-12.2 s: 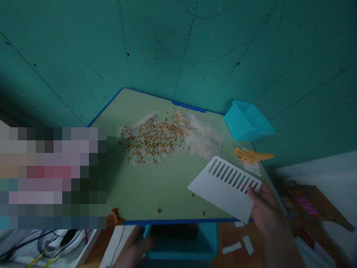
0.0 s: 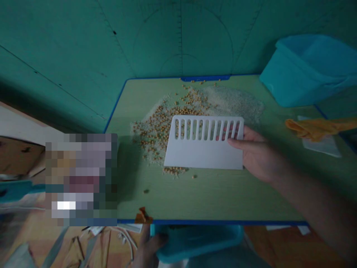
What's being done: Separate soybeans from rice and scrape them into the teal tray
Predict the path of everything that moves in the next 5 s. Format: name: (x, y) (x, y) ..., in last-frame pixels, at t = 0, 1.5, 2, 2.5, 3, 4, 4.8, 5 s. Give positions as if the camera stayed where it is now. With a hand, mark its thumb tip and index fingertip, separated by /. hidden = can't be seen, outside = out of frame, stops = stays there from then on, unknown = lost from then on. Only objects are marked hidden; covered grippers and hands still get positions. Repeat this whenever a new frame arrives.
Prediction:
white slotted plastic scraper: (206, 142) hidden (255, 186) (237, 168) (215, 195) (155, 184) (210, 153) (206, 158)
teal tray with soybeans: (197, 240) (190, 242) (189, 241) (179, 242) (170, 241) (159, 238) (175, 245) (173, 245)
left hand: (164, 233)/(160, 212) (160, 237)/(159, 217) (158, 242)/(158, 212) (148, 245)/(151, 210) (139, 249)/(141, 209) (126, 252)/(133, 217) (145, 248)/(150, 210) (145, 248)/(150, 211)

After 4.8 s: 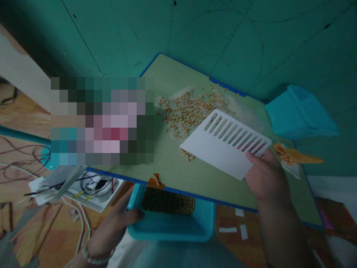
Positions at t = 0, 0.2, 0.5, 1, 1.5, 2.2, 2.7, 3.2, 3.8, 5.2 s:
white slotted plastic scraper: (228, 144) (224, 146) (219, 151) (211, 158) (214, 174) (223, 132) (216, 138) (214, 155) (222, 166) (220, 163)
right hand: (245, 151)/(248, 144) (243, 153)/(246, 145) (241, 156)/(243, 150) (233, 163)/(232, 155) (237, 178)/(235, 171) (239, 142)/(246, 134) (237, 142)/(240, 136) (236, 157)/(238, 153) (244, 171)/(244, 162) (241, 167)/(242, 161)

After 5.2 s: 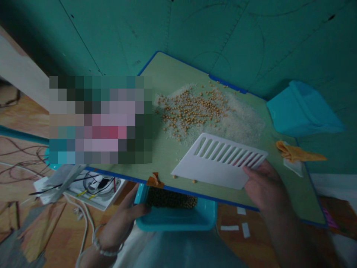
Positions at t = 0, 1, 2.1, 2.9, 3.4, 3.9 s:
white slotted plastic scraper: (219, 162) hidden hidden (197, 102) (182, 102) (163, 107)

